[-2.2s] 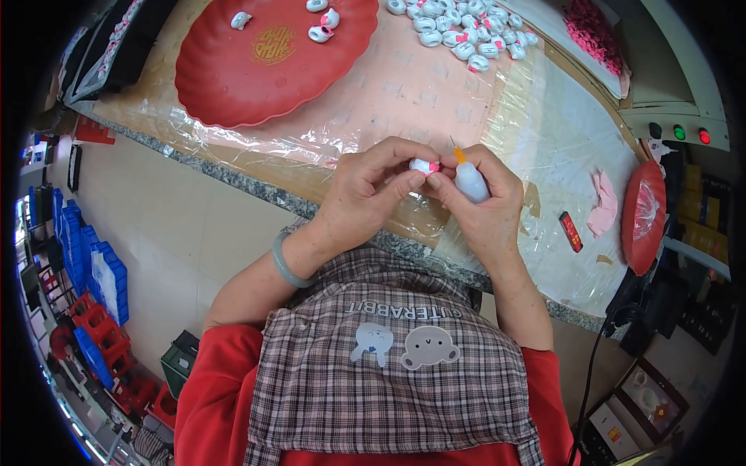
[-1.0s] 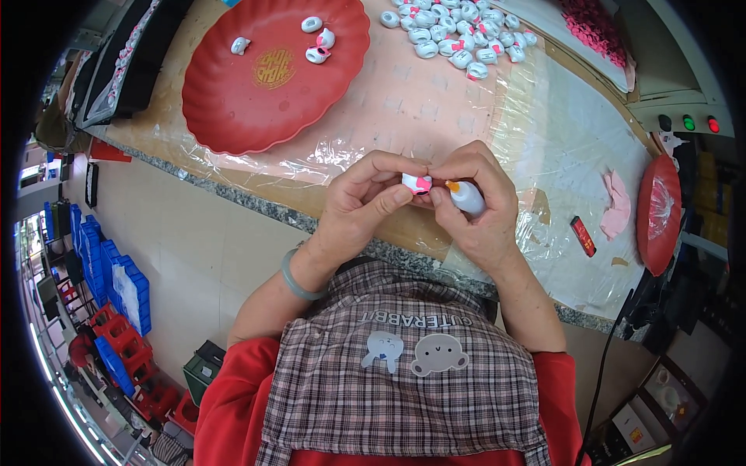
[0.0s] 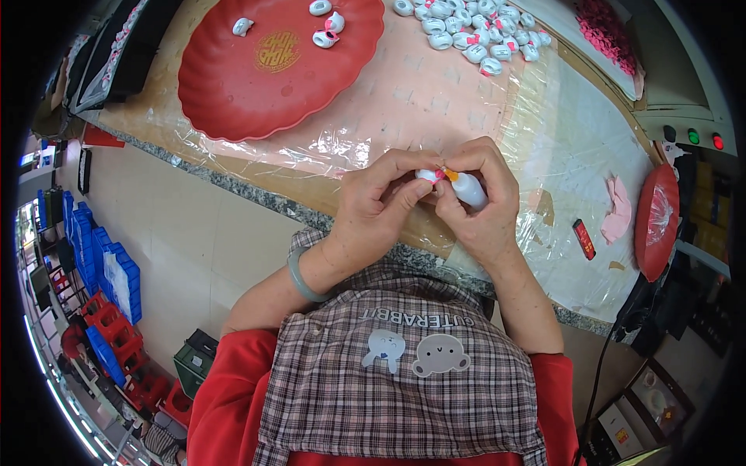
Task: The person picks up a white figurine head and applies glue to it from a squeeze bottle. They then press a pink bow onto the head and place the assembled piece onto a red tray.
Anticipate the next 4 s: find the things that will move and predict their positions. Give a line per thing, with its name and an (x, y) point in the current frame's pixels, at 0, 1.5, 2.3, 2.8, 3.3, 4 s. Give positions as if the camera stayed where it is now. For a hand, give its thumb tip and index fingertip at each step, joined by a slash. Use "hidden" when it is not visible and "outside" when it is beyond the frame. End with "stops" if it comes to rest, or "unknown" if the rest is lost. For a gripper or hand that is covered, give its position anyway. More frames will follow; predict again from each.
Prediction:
glue squeeze bottle with orange nozzle: (469, 189) (528, 177) (540, 168) (537, 184) (537, 186) (532, 188)
white cat figurine head: (429, 176) outside stops
white cat figurine head: (491, 66) hidden (439, 151) stops
left hand: (427, 182)/(434, 161) (484, 79)/(500, 68) (426, 150)/(442, 126) (432, 160)/(442, 136) stops
right hand: (442, 182)/(454, 167) (495, 169)/(499, 156) (519, 168)/(547, 134) (548, 189)/(560, 147) (543, 192)/(561, 150) (538, 194)/(553, 152)

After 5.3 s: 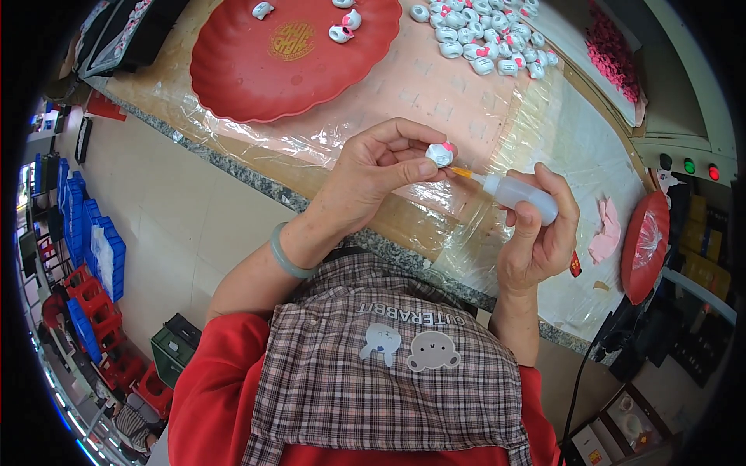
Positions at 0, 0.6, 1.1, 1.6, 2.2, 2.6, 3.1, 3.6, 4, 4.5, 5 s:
glue squeeze bottle with orange nozzle: (521, 197) (524, 198) (528, 199) (521, 200) (550, 172) (599, 133) (628, 71) (613, 64) (638, 108) (604, 156) (553, 160)
tiny pink sunglasses with dark lenses: hidden hidden hidden hidden hidden hidden hidden hidden hidden (564, 141) (452, 177)
left hand: (432, 163)/(441, 140) (429, 159)/(444, 140) (424, 157)/(443, 139) (423, 155)/(442, 137) (422, 158)/(439, 140) (420, 159)/(439, 144) (419, 159)/(439, 141) (423, 154)/(443, 139) (419, 159)/(441, 145) (424, 154)/(446, 140) (422, 149)/(443, 133)
right hand: (524, 201)/(543, 165) (528, 201)/(547, 168) (531, 203)/(551, 168) (525, 204)/(544, 168) (543, 173)/(556, 158) (579, 120)/(590, 122) (610, 62)/(619, 69) (607, 66)/(611, 59) (626, 89)/(623, 80) (573, 148)/(577, 142) (519, 157)/(522, 147)

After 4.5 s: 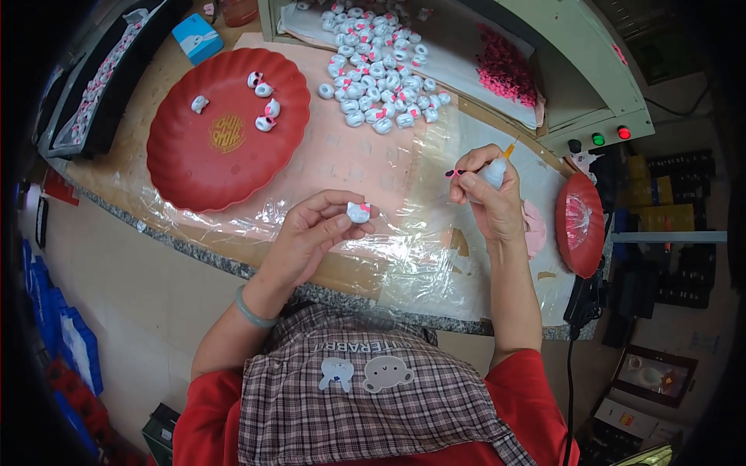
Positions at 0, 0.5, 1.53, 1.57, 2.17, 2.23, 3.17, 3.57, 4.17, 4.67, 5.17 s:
glue squeeze bottle with orange nozzle: (494, 171) (455, 189) (392, 230) (391, 229) (399, 219) (411, 213) (428, 222) (423, 222) (415, 229) (406, 238) (404, 225)
white cat figurine head: (358, 212) (352, 209) (317, 187) (317, 187) (313, 187) (316, 187) (376, 229) (377, 233) (373, 231) (368, 233) (361, 227)
tiny pink sunglasses with dark lenses: (455, 172) (371, 229) (363, 235) (364, 235) (373, 222) (381, 217) (386, 240) (383, 239) (378, 239) (372, 237) (367, 235)
left hand: (345, 215)/(360, 199) (342, 212)/(356, 195) (299, 194)/(314, 170) (299, 194)/(313, 171) (296, 193)/(311, 170) (298, 193)/(313, 170) (371, 240)/(375, 214) (372, 243)/(377, 219) (373, 241)/(377, 218) (368, 241)/(370, 220) (358, 234)/(362, 214)
right hand: (465, 175)/(469, 168) (426, 195)/(427, 186) (382, 235)/(374, 226) (381, 234)/(374, 225) (378, 224)/(378, 213) (385, 220)/(385, 213) (398, 236)/(406, 226) (391, 236)/(402, 228) (382, 237)/(396, 222) (375, 238)/(385, 225) (372, 233)/(382, 223)

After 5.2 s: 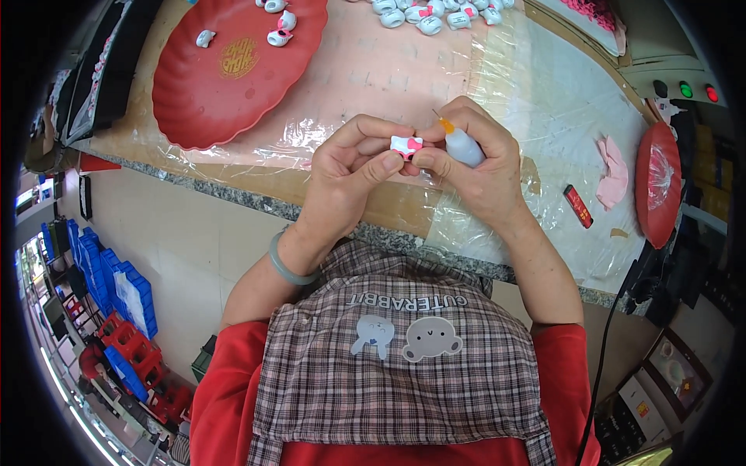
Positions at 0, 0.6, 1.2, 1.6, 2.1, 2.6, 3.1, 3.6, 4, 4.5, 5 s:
glue squeeze bottle with orange nozzle: (463, 147) (459, 157) (454, 158) (458, 158) (478, 142) (481, 136) (476, 139) (470, 140) (471, 143) (493, 140) (516, 130)
white cat figurine head: (406, 147) (403, 147) (407, 152) (414, 152) (402, 147) (303, 89) (291, 77) (282, 67) (276, 60) stops
white cat figurine head: hidden hidden hidden hidden hidden hidden hidden hidden hidden (410, 83) (407, 126)
tiny pink sunglasses with dark lenses: (410, 157) (403, 156) (403, 154) (404, 153) (404, 152) (313, 95) hidden hidden hidden hidden hidden
left hand: (400, 156)/(407, 131) (405, 161)/(416, 130) (411, 165)/(417, 139) (411, 165)/(418, 136) (381, 150)/(406, 120) (294, 104)/(298, 68) (309, 35)/(309, 24) (262, 32)/(268, 25) (393, 28)/(405, 15) (399, 79)/(415, 61) (388, 133)/(404, 108)
right hand: (420, 155)/(434, 143) (427, 158)/(430, 136) (428, 163)/(431, 141) (427, 160)/(432, 137) (444, 146)/(441, 121) (451, 136)/(440, 123) (442, 143)/(435, 130) (435, 146)/(429, 135) (434, 148)/(430, 137) (487, 131)/(479, 99) (498, 136)/(513, 88)

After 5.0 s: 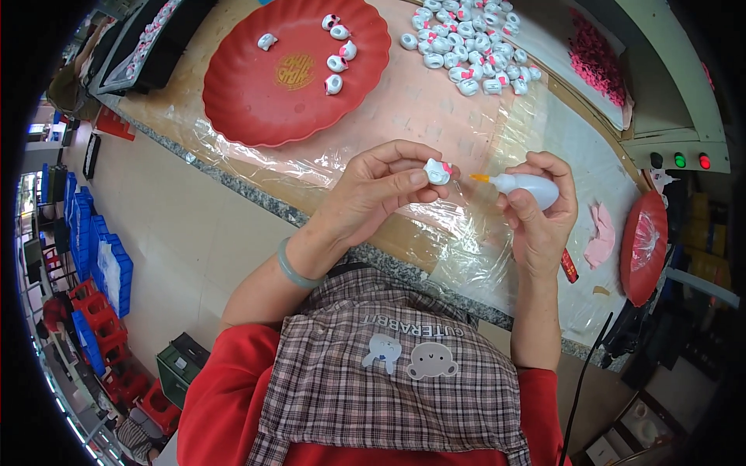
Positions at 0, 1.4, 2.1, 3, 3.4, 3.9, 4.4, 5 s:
right hand: (511, 191)/(528, 153) (533, 197)/(545, 158) (533, 198)/(541, 160) (533, 196)/(539, 160) (529, 198)/(534, 160) (529, 201)/(538, 162) stops

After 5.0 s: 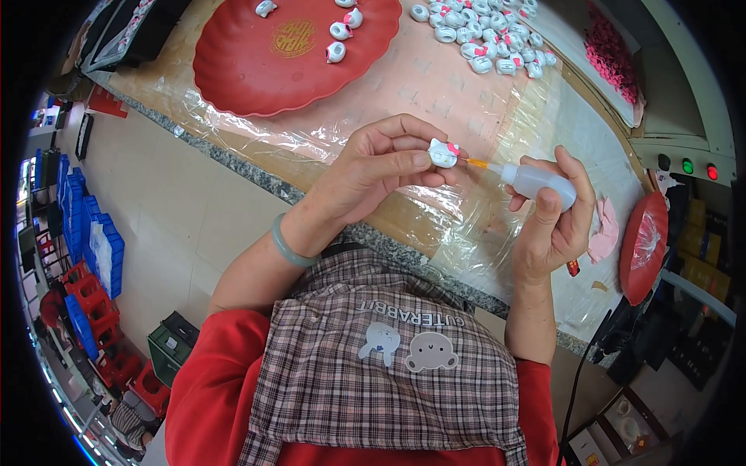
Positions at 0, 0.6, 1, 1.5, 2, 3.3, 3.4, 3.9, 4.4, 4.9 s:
glue squeeze bottle with orange nozzle: (540, 185) (540, 187) (538, 186) (535, 185) (562, 153) (607, 74) (605, 73) (608, 82) (558, 178) (517, 190)
white cat figurine head: (443, 153) (442, 150) (441, 149) (441, 151) (433, 151) (446, 161) (446, 161) (447, 161) (453, 158) (458, 181)
tiny pink sunglasses with dark lenses: hidden hidden hidden hidden hidden hidden hidden hidden (515, 170) (466, 189)

